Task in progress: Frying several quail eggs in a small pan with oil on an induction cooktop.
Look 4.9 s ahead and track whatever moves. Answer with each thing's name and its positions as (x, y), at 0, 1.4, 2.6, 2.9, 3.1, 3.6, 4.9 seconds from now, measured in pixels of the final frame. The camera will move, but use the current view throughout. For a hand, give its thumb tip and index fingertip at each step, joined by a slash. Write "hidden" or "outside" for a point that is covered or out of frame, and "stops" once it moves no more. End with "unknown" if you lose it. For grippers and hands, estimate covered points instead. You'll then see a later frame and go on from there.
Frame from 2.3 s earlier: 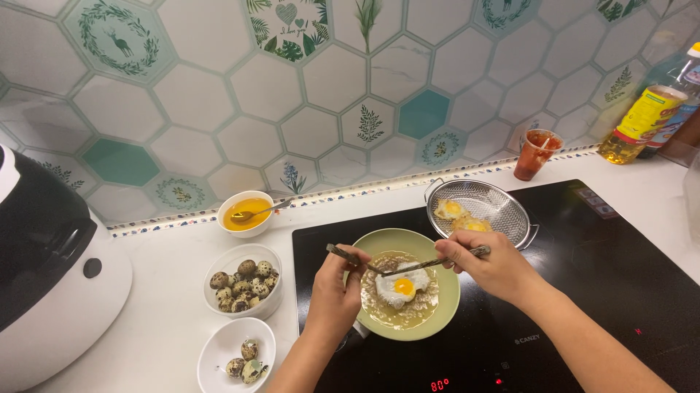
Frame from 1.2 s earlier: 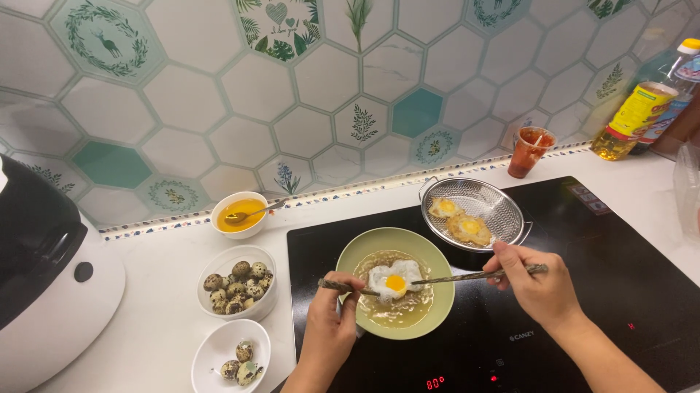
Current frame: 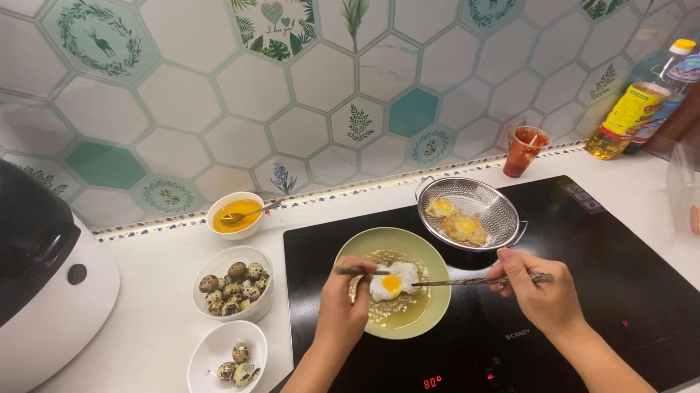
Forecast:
dark patterned chopstick: (362, 272) (457, 264) (468, 293) (427, 319) (416, 322) (432, 322) (418, 296)
dark patterned chopstick: (481, 282) (457, 259) (466, 288) (430, 313) (418, 318) (433, 317) (421, 288)
fried quail egg, white with orange yolk: (393, 281) (388, 283) (388, 283) (383, 283) (381, 285) (379, 289) (373, 294)
left hand: (366, 278)/(370, 270) (383, 301)/(388, 274) (318, 380)/(319, 348) (309, 387)/(307, 354) (305, 390)/(304, 358) outside/(346, 384) outside/(302, 362)
right hand: (508, 252)/(495, 271) (481, 263)/(465, 261) (472, 272)/(458, 282) (416, 323)/(409, 307) (403, 327)/(400, 317) (418, 315)/(423, 315) (401, 303)/(401, 293)

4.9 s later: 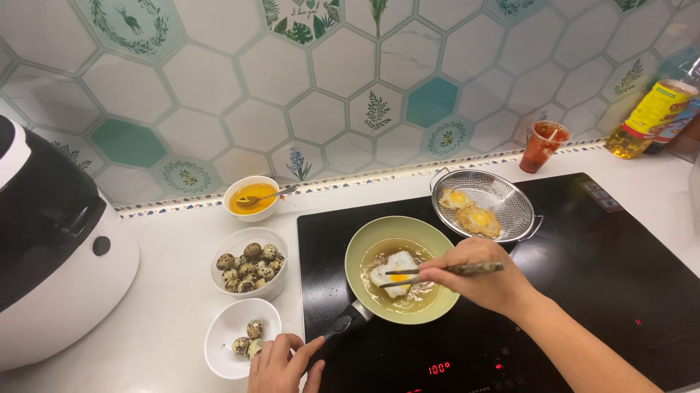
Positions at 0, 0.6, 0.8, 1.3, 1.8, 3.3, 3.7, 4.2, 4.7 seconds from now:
dark patterned chopstick: (441, 277) (423, 277) (419, 272) (357, 244) (351, 256) (365, 277) (353, 266) (361, 263) (455, 264)
dark patterned chopstick: (444, 270) (427, 271) (422, 266) (435, 253) (448, 248) (475, 260) (460, 277) (455, 255) (459, 255)
left hand: (318, 367)/(321, 337) (345, 326)/(347, 299) (377, 274)/(391, 244) (367, 261)/(370, 250) (359, 265)/(359, 256) (374, 291)/(379, 281) (362, 280)/(369, 270) (366, 274)/(372, 263) (397, 254)/(416, 237)
right hand: (424, 283)/(424, 274) (411, 285)/(407, 273) (404, 281)/(403, 272) (420, 261)/(426, 254) (437, 232)/(444, 249) (464, 259)/(466, 262) (451, 269)/(453, 278) (445, 249)/(448, 252) (442, 265)/(438, 220)

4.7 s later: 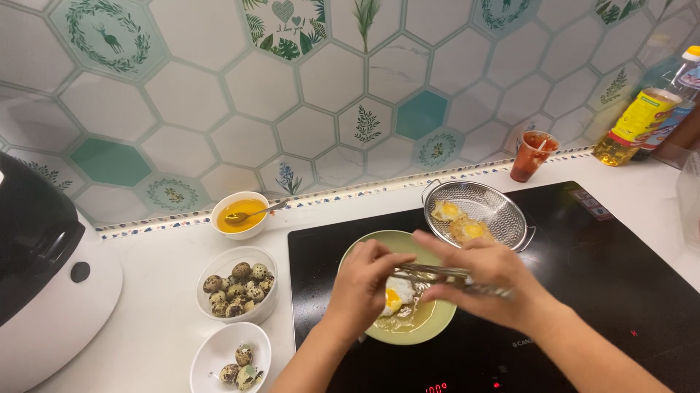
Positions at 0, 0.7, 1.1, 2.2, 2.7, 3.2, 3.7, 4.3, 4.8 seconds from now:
dark patterned chopstick: (443, 283) (445, 323) (423, 332) (496, 300) (502, 298) (485, 300) (477, 300) (499, 293) (498, 296)
dark patterned chopstick: (446, 274) (447, 318) (425, 327) (496, 295) (502, 293) (486, 295) (479, 294) (499, 289) (498, 290)
left hand: (386, 272)/(404, 255) (300, 389)/(301, 360) (308, 386)/(308, 357) (308, 392)/(309, 354) outside/(308, 355) (308, 391)/(308, 352) (308, 390)/(309, 352) (310, 392)/(311, 352) (341, 382)/(332, 362)
right hand: (430, 284)/(425, 238) (435, 318)/(429, 310) (404, 338)/(405, 325) (484, 281)/(477, 286) (496, 272)/(486, 285) (468, 296)/(465, 290) (469, 287)/(462, 287) (493, 278)/(481, 277) (494, 277)/(481, 279)

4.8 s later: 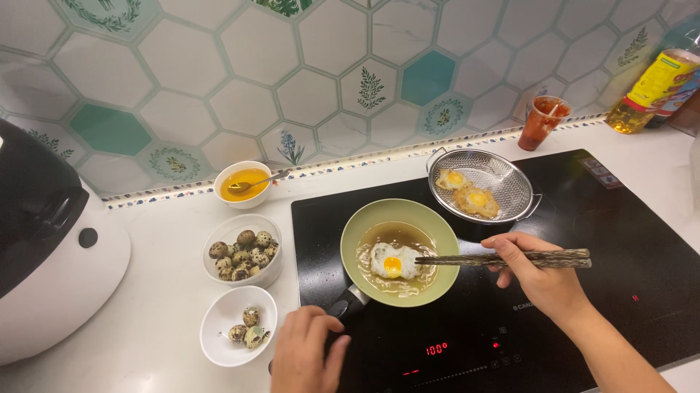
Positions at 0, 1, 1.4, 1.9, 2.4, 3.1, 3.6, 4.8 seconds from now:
dark patterned chopstick: (503, 262) (512, 263) (489, 274) (441, 270) (440, 274) (484, 260) (498, 263) (470, 268)
dark patterned chopstick: (503, 257) (512, 258) (489, 269) (444, 264) (441, 269) (485, 254) (500, 258) (471, 262)
fried quail egg, white with orange yolk: (395, 262) (395, 262) (395, 262) (393, 263) (391, 260) (372, 262) (385, 268) (398, 266)
left hand: (344, 343)/(336, 324) (349, 338)/(331, 335) (320, 349)/(310, 320) (317, 351)/(310, 320) (317, 351)/(310, 321) (316, 350)/(309, 321) (313, 349)/(306, 320) (312, 347)/(306, 313)
right hand: (500, 243)/(486, 245) (512, 241)/(491, 251) (484, 254)/(470, 262) (434, 264)/(427, 259) (434, 261)/(424, 269) (522, 233)/(488, 251) (496, 246)/(486, 250) (466, 258)/(454, 259)

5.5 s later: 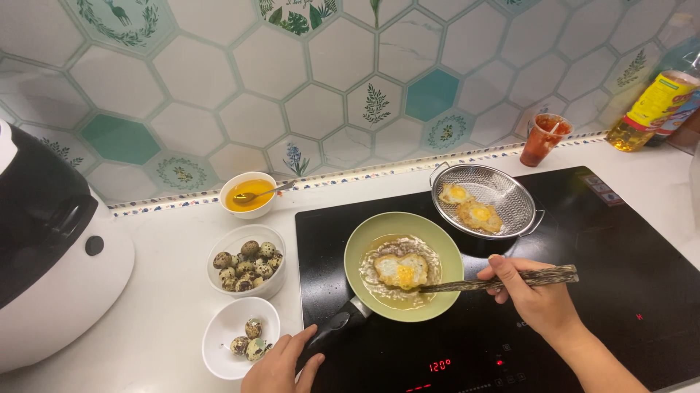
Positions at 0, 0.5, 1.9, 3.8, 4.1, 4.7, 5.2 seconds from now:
dark patterned chopstick: (499, 284) (507, 275) (489, 272) (498, 265) (468, 286) (446, 282) (486, 262)
dark patterned chopstick: (499, 278) (507, 269) (490, 267) (498, 260) (468, 281) (447, 277) (486, 257)
right hand: (495, 261)/(483, 276) (511, 250)/(495, 264) (495, 255)/(475, 259) (504, 243)/(485, 253) (464, 275)/(453, 280) (444, 270)/(434, 274) (484, 244)/(472, 252)

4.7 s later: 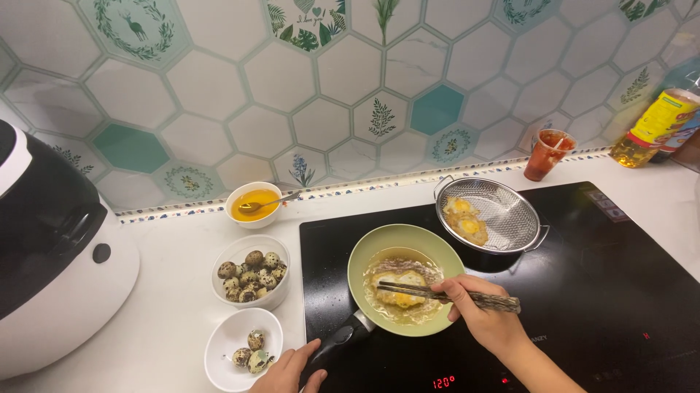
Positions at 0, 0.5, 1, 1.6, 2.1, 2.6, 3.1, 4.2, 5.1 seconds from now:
dark patterned chopstick: (448, 298) (490, 278) (493, 279) (451, 307) (432, 316) (469, 297) (472, 308) (487, 284) (462, 299)
dark patterned chopstick: (450, 293) (490, 274) (493, 274) (454, 300) (434, 310) (469, 292) (472, 303) (486, 280) (463, 292)
right hand: (447, 286)/(437, 289) (487, 261)/(476, 268) (489, 261)/(477, 264) (444, 301)/(438, 295) (421, 312)/(421, 308) (477, 274)/(458, 290) (480, 283)/(463, 300) (516, 253)/(491, 275) (461, 291)/(451, 289)

